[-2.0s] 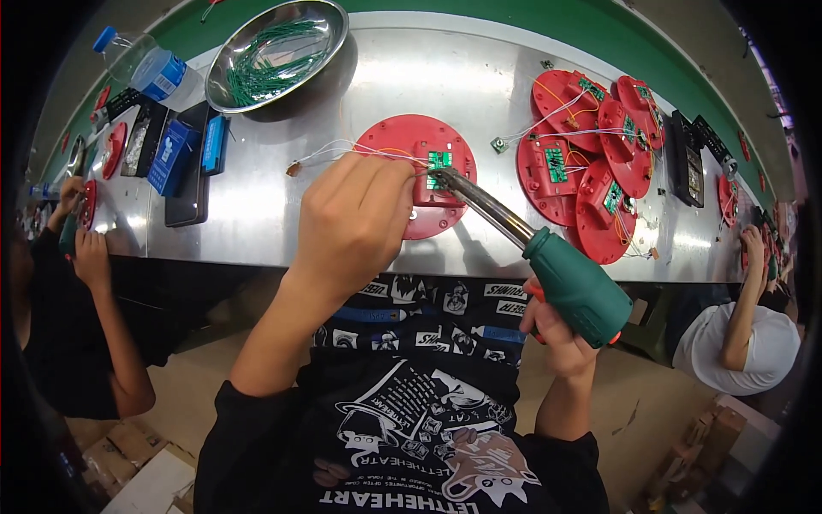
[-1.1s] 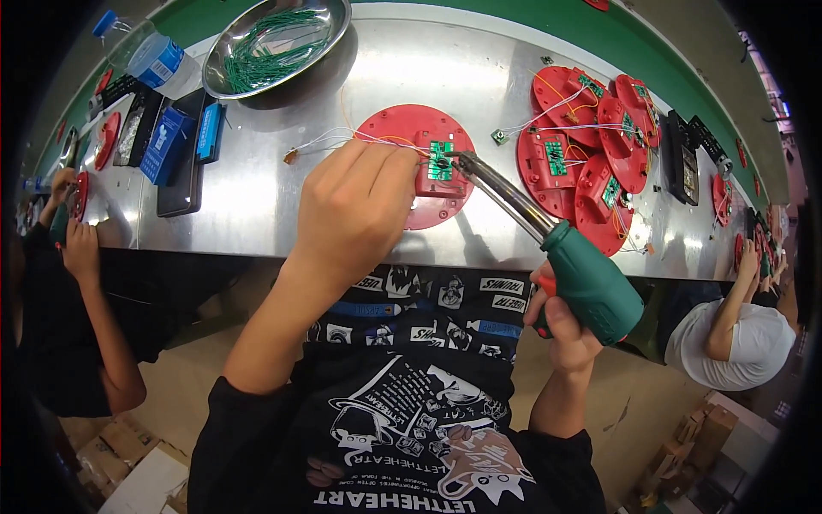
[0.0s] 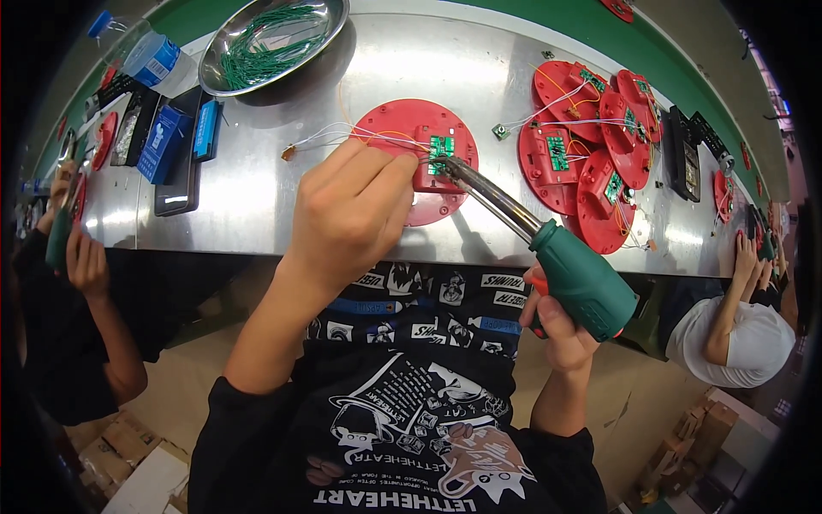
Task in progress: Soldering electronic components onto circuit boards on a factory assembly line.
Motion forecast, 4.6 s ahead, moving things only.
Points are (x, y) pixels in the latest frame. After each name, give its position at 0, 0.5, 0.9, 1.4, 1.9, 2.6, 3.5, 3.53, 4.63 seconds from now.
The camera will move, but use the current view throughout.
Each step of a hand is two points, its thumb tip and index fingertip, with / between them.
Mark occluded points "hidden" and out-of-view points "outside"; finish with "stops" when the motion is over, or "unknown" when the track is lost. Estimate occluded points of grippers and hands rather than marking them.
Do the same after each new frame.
green soldering gun: (572, 270) (577, 264) (588, 265) (576, 266) (577, 255) (684, 256) (701, 238) (702, 239) (706, 244)
red disc with circuit board: hidden hidden hidden hidden hidden hidden outside outside (415, 149)
left hand: (399, 177)/(410, 160) (400, 174)/(412, 158) (399, 175)/(411, 160) (401, 176)/(408, 162) (403, 174)/(409, 164) (399, 172)/(405, 158) outside outside (383, 114)/(361, 122)
right hand: (539, 308)/(543, 259) (543, 298)/(546, 260) (551, 300)/(556, 244) (542, 299)/(546, 255) (548, 295)/(548, 244) (662, 268)/(651, 235) (696, 237)/(682, 219) stops

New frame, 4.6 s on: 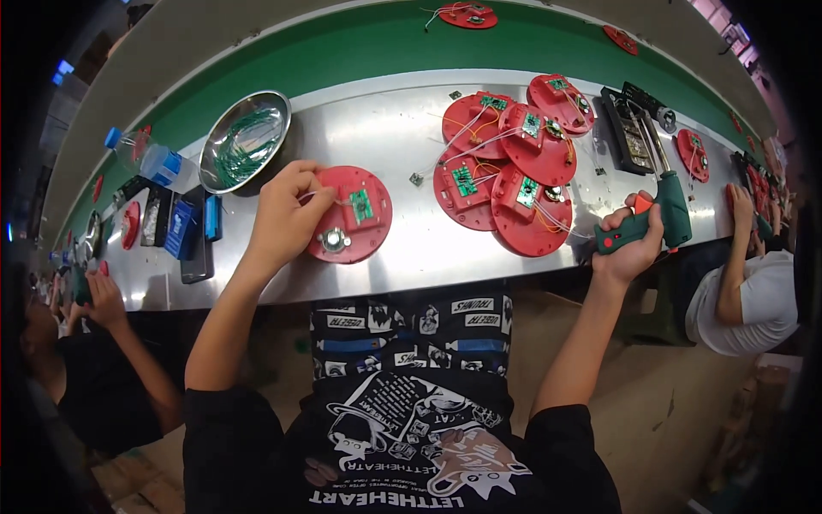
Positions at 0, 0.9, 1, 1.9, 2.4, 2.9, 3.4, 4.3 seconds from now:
green soldering gun: (668, 212) (671, 214) (667, 215) (506, 282) (513, 270) (508, 264) (521, 262) (516, 267)
thin green wire: hidden hidden hidden (343, 218) (351, 224) (355, 225) stops
left hand: (330, 190)/(318, 199) (265, 148)/(262, 138) (268, 152)/(265, 149) (337, 232)/(335, 225) (340, 237)/(339, 231) stops
right hand: (657, 209)/(639, 194) (663, 213)/(642, 196) (662, 216)/(642, 200) (476, 310)/(479, 277) (489, 307)/(485, 271) (486, 304)/(481, 268) (488, 307)/(487, 255) (493, 308)/(489, 262)

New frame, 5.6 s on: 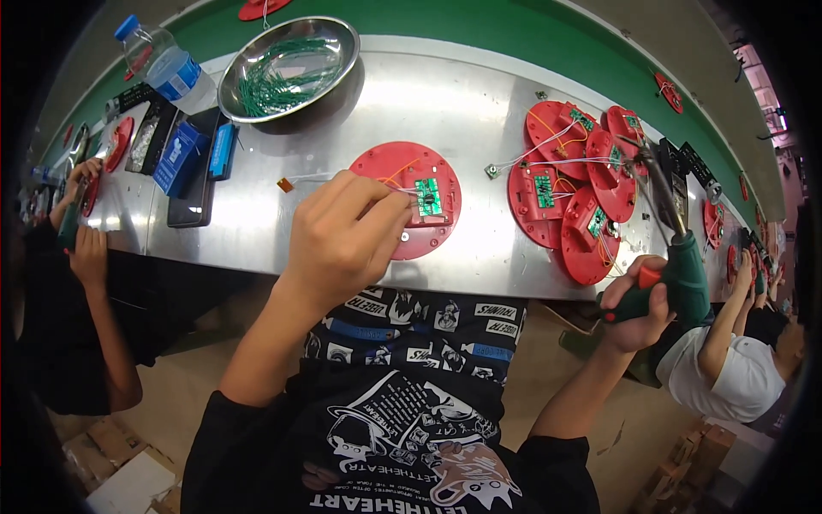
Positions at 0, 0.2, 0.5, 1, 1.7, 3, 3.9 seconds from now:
green soldering gun: (682, 272) (700, 269) (691, 271) (689, 280) (687, 285) (688, 283) (693, 294)
red disc with circuit board: (401, 199) (404, 200) (409, 201) (446, 123) (458, 13) (580, 45) (580, 45)
left hand: (396, 217)/(402, 200) (400, 223)/(403, 168) (396, 235)/(408, 155) (433, 133)/(444, 69) outside (355, 91)/(368, 61) (293, 52)/(300, 40)
right hand: (662, 286)/(650, 256) (685, 278)/(671, 250) (681, 276)/(670, 252) (677, 281)/(668, 255) (677, 283)/(672, 261) (677, 282)/(671, 256) (676, 295)/(669, 264)

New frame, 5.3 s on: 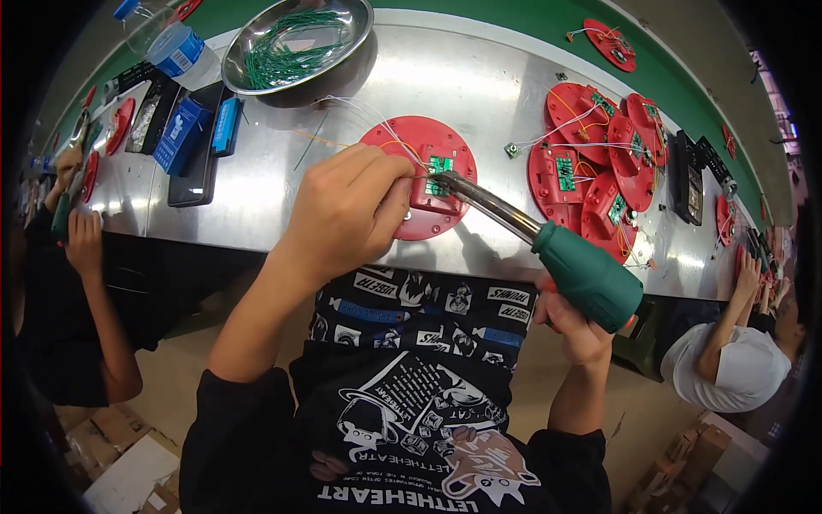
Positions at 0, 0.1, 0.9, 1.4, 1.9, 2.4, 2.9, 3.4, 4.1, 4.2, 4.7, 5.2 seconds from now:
green soldering gun: (575, 267) (590, 271) (569, 279) (587, 282) (590, 280) (584, 280) (573, 281) (609, 286) (682, 354) (680, 366) (672, 398) (682, 355)
red disc with circuit board: (415, 177) (415, 177) (415, 177) (415, 177) (415, 177) (415, 177) (415, 177) (415, 177) (471, 91) (510, 16) outside outside
red disc with circuit board: (629, 162) (629, 162) (629, 162) (629, 162) (629, 162) (629, 162) (629, 162) (629, 162) (629, 162) (629, 162) (637, 165) (460, 168)
left hand: (402, 182)/(404, 176) (402, 182)/(404, 175) (403, 180)/(405, 174) (403, 181)/(405, 174) (400, 180)/(404, 175) (393, 189)/(406, 172) (400, 192)/(409, 179) (400, 191)/(411, 179) (457, 105)/(485, 54) (520, 43)/outside (612, 153)/(631, 145) (416, 166)/(454, 162)
right hand: (542, 306)/(544, 261) (550, 307)/(552, 259) (533, 311)/(541, 283) (551, 307)/(556, 260) (555, 305)/(562, 257) (539, 309)/(548, 280) (535, 314)/(542, 289) (561, 313)/(568, 263) (665, 351)/(664, 318) (667, 364)/(667, 332) (664, 391)/(669, 363) (670, 351)/(668, 321)

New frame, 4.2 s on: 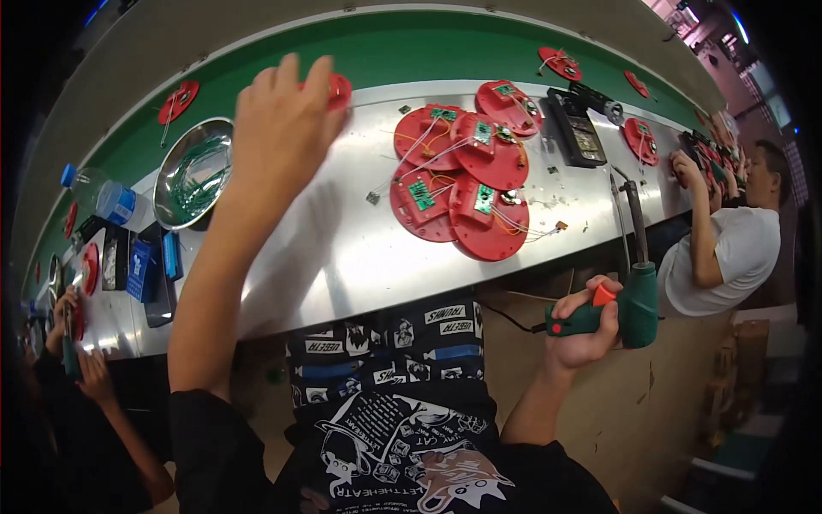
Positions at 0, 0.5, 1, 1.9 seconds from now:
green soldering gun: (633, 301) (645, 333) (629, 290) (582, 249)
red disc with circuit board: (321, 95) (337, 40) stops
red disc with circuit board: (489, 150) (495, 149) (328, 233) (296, 260)
left hand: (337, 113)/(332, 68) (467, 152)/(483, 134) (301, 244)/(324, 230) (286, 248)/(293, 223)
right hand: (616, 306)/(603, 277) (633, 331)/(625, 303) (613, 292)/(598, 267) (556, 264)/(541, 230)

